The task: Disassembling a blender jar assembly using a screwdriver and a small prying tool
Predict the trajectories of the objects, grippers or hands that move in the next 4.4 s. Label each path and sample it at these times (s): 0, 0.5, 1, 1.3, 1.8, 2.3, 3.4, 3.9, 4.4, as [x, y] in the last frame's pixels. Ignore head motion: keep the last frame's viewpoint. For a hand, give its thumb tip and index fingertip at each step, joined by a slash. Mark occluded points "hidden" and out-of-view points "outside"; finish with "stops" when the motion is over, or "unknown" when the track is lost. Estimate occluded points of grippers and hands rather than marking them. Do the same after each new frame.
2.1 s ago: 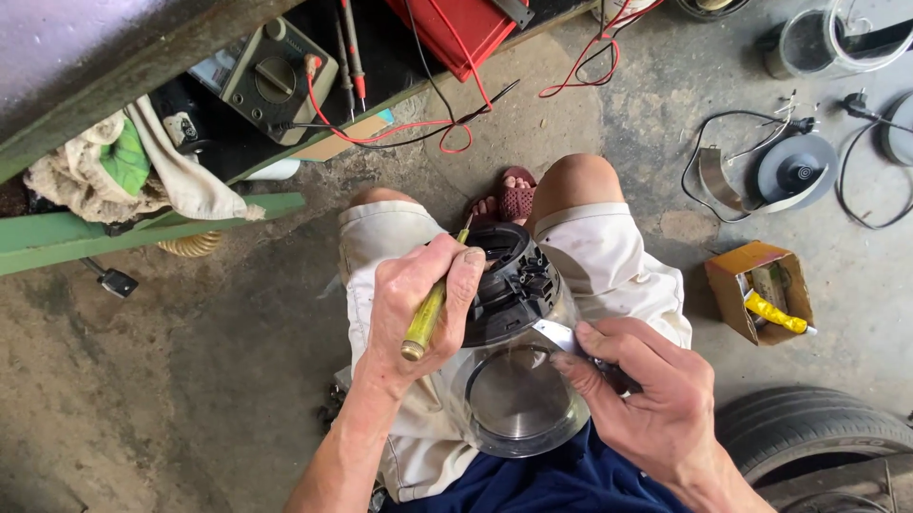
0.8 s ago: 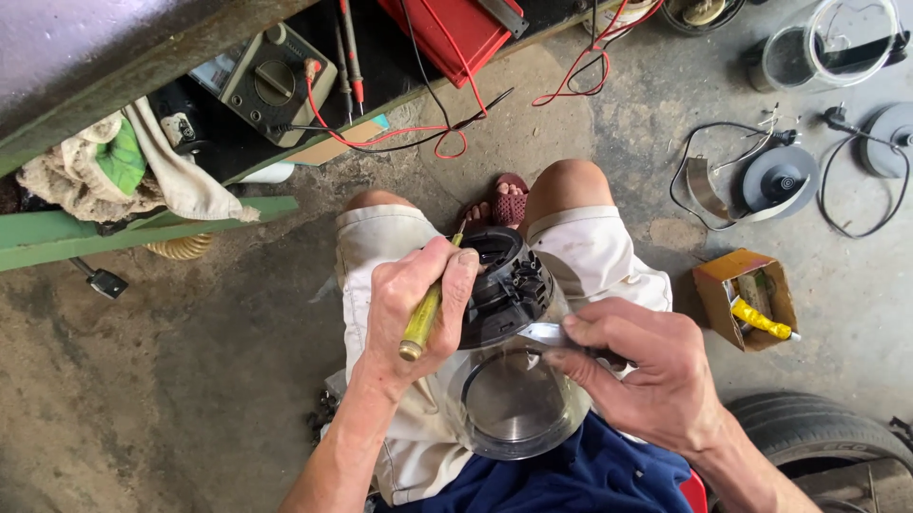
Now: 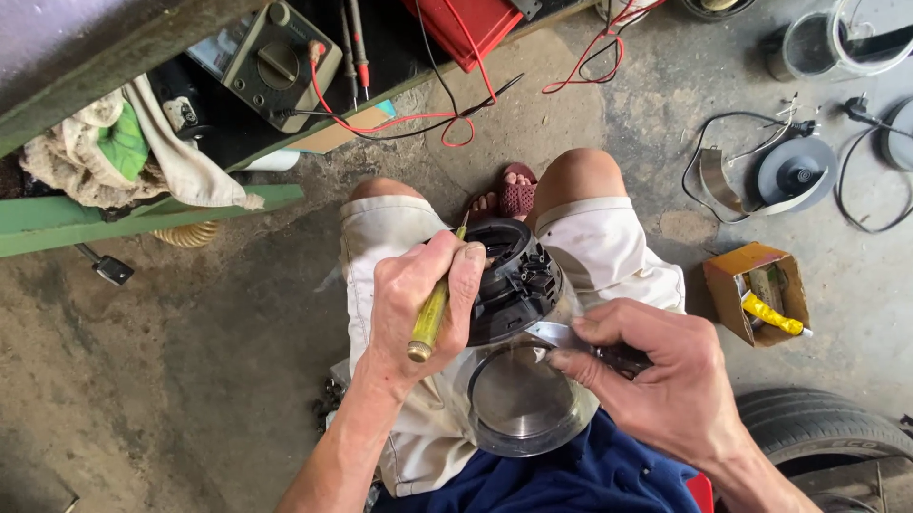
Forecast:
yellow-handled screwdriver: [432, 306] [436, 313] [439, 325] [444, 321] [435, 322] [433, 321] [426, 337] stops
small knife with dark handle: [585, 346] [577, 354] [571, 360] [577, 347] [576, 359] [567, 354] [581, 345] [585, 336] [587, 346]
left hand: [471, 252]/[467, 276] [469, 252]/[459, 278] [465, 261]/[455, 287] [463, 255]/[453, 281] [457, 256]/[446, 291] [457, 258]/[444, 296] [456, 276]/[451, 300] [460, 272]/[457, 295] [462, 269]/[453, 303]
right hand: [553, 358]/[579, 349] [548, 358]/[582, 360] [548, 364]/[568, 365] [551, 356]/[583, 357] [554, 370]/[573, 356] [574, 403]/[559, 344] [577, 362]/[569, 336] [564, 351]/[556, 320] [562, 361]/[560, 328]

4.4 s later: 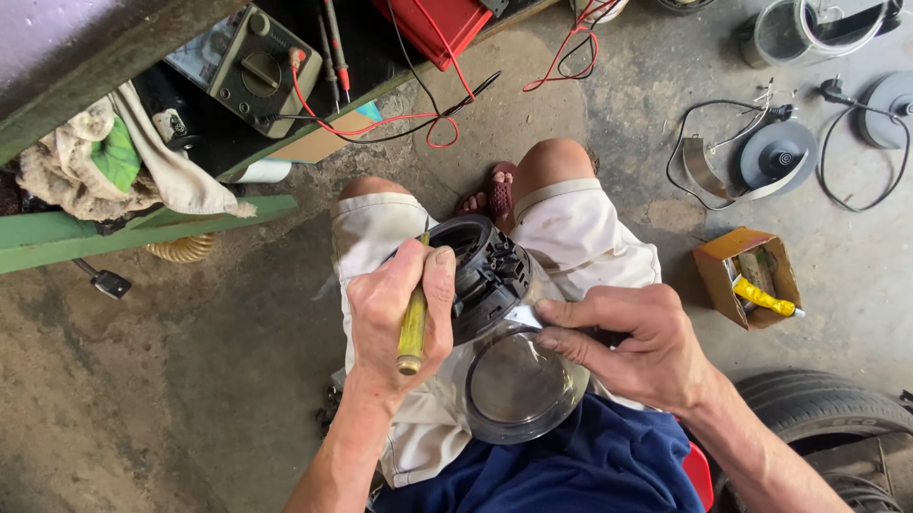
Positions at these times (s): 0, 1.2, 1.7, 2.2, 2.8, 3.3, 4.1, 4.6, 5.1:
glass jar with black plastic top: [502, 331] [509, 295] [508, 292] [507, 294] [502, 301] [503, 301] [501, 312] [489, 314] [488, 315]
yellow-handled screwdriver: [414, 322] [451, 239] [444, 240] [451, 241] [448, 252] [448, 251] [451, 265] [377, 261] [388, 260]
small knife with dark handle: [568, 326] [571, 290] [563, 286] [575, 279] [558, 297] [555, 300] [566, 283] [560, 287] [568, 285]
left hand: [440, 255]/[434, 290] [475, 188]/[459, 226] [468, 187]/[451, 228] [470, 190]/[452, 228] [467, 199]/[450, 233] [465, 199]/[444, 231] [472, 208]/[448, 236] [419, 211]/[441, 239] [430, 209]/[433, 251]
right hand: [545, 343]/[541, 311] [550, 289]/[546, 273] [553, 286]/[545, 269] [552, 283]/[553, 272] [550, 296]/[539, 280] [541, 295]/[542, 278] [541, 301]/[534, 276] [534, 298]/[529, 280] [545, 308]/[536, 290]

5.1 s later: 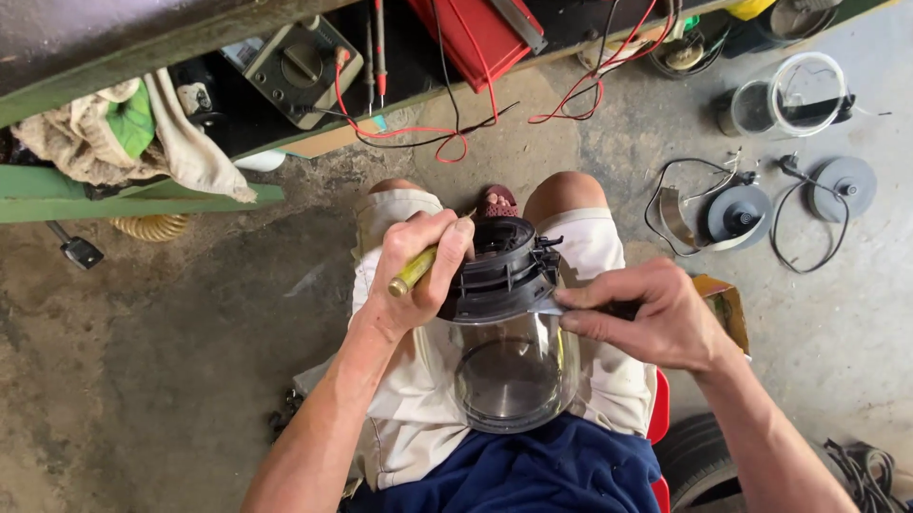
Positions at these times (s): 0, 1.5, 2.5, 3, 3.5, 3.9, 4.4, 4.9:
glass jar with black plastic top: [508, 328] [490, 326] [493, 322] [490, 325] [490, 318] [488, 318] [496, 329] [499, 331]
yellow-handled screwdriver: [418, 265] [439, 273] [443, 265] [440, 267] [454, 261] [449, 257] [503, 244] [397, 267]
small knife with dark handle: [585, 308] [549, 345] [545, 341] [550, 335] [543, 334] [534, 332] [570, 311] [579, 315]
left hand: [466, 222]/[460, 262] [469, 229]/[455, 257] [470, 222]/[461, 249] [467, 223]/[460, 248] [467, 215]/[457, 243] [464, 212]/[455, 242] [478, 209]/[477, 243] [457, 241]/[419, 275]
right hand: [561, 327]/[556, 310] [547, 351]/[535, 322] [530, 338]/[532, 321] [527, 341]/[530, 318] [528, 331]/[536, 315] [525, 332]/[524, 317] [546, 317]/[549, 301] [559, 322]/[559, 292]

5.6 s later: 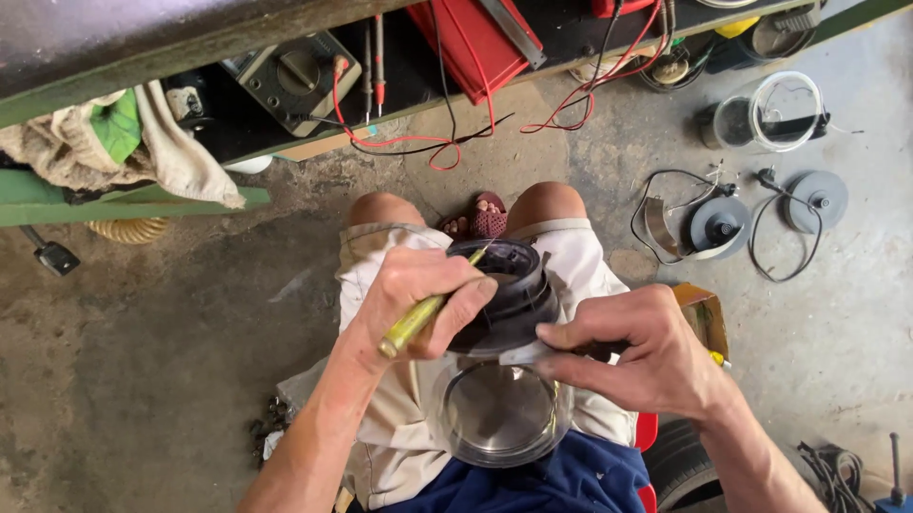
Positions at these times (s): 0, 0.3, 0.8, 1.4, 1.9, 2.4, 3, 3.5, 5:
yellow-handled screwdriver: [421, 313] [422, 312] [423, 315] [426, 314] [456, 331] [444, 322] [441, 314] [421, 306] [433, 310]
small knife with dark handle: [562, 352] [564, 359] [573, 362] [567, 363] [591, 351] [559, 367] [564, 373] [585, 371] [559, 344]
left hand: [490, 281]/[468, 309] [490, 285]/[478, 299] [483, 282]/[481, 296] [482, 278]/[478, 294] [508, 283]/[480, 305] [491, 281]/[473, 301] [490, 272]/[467, 306] [480, 272]/[518, 285] [462, 266]/[474, 286]
right hand: [540, 368]/[547, 349] [542, 373]/[535, 340] [548, 374]/[577, 366] [545, 369]/[569, 357] [573, 368]/[583, 348] [535, 381]/[563, 373] [543, 376]/[572, 361] [562, 374]/[593, 375] [536, 352]/[570, 354]

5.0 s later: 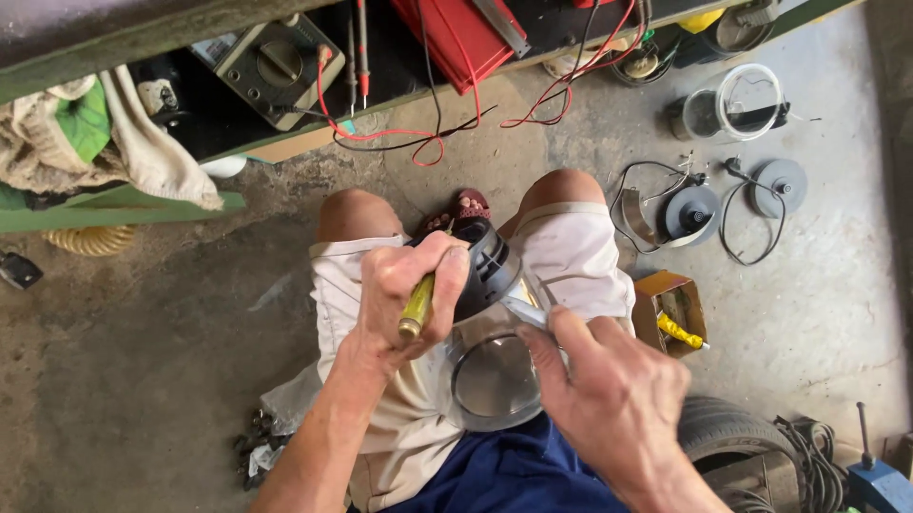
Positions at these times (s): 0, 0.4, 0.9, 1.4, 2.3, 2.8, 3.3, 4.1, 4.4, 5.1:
yellow-handled screwdriver: [422, 296] [424, 284] [414, 292] [434, 267] [415, 280] [415, 254] [414, 259] [427, 251] [420, 251] [402, 285]
small knife with dark handle: [548, 323] [547, 314] [554, 308] [570, 319] [574, 309] [573, 324] [571, 315] [568, 323] [570, 318] [570, 315]
left hand: [449, 249]/[461, 270] [453, 242]/[464, 261] [455, 242]/[469, 258] [487, 240]/[457, 271] [473, 278]/[495, 240] [464, 221]/[440, 258] [471, 232]/[434, 266] [467, 212]/[450, 258] [462, 220]/[470, 237] [451, 239]/[427, 276]
right hand: [526, 333]/[559, 333] [523, 321]/[566, 334] [531, 319]/[575, 315] [549, 322]/[578, 327] [560, 325]/[564, 302] [559, 345]/[570, 326] [556, 334]/[622, 329] [544, 331]/[562, 316] [550, 328]/[574, 315] [545, 330]/[603, 330]

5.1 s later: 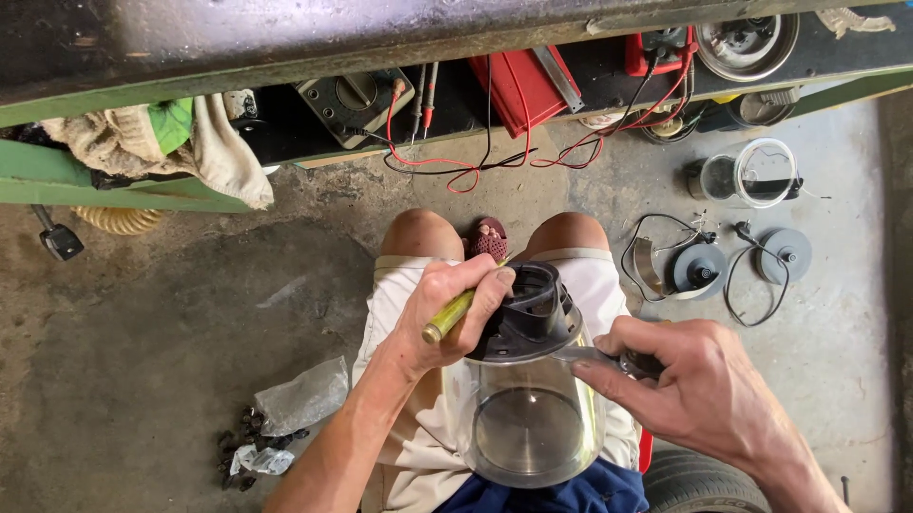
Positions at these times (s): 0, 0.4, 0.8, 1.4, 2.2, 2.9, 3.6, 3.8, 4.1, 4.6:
yellow-handled screwdriver: [454, 311] [457, 312] [493, 329] [474, 326] [464, 321] [468, 319] [474, 274] [472, 277] [468, 294] [466, 292]
small knife with dark handle: [605, 361] [599, 373] [553, 396] [594, 385] [579, 383] [580, 389] [581, 348] [577, 347] [576, 361] [571, 354]
left hand: [507, 275]/[478, 305] [508, 276]/[481, 304] [544, 293]/[522, 315] [522, 286]/[500, 308] [506, 279]/[482, 308] [509, 275]/[485, 305] [510, 240]/[474, 281] [509, 242]/[475, 284] [506, 254]/[477, 291] [499, 249]/[484, 284]
right hand: [580, 372]/[635, 379] [575, 381]/[604, 382] [512, 407]/[566, 421] [578, 399]/[627, 410] [559, 384]/[591, 396] [554, 379]/[588, 391] [556, 347]/[599, 360] [558, 351]/[602, 367] [557, 360]/[594, 385] [546, 353]/[589, 376]

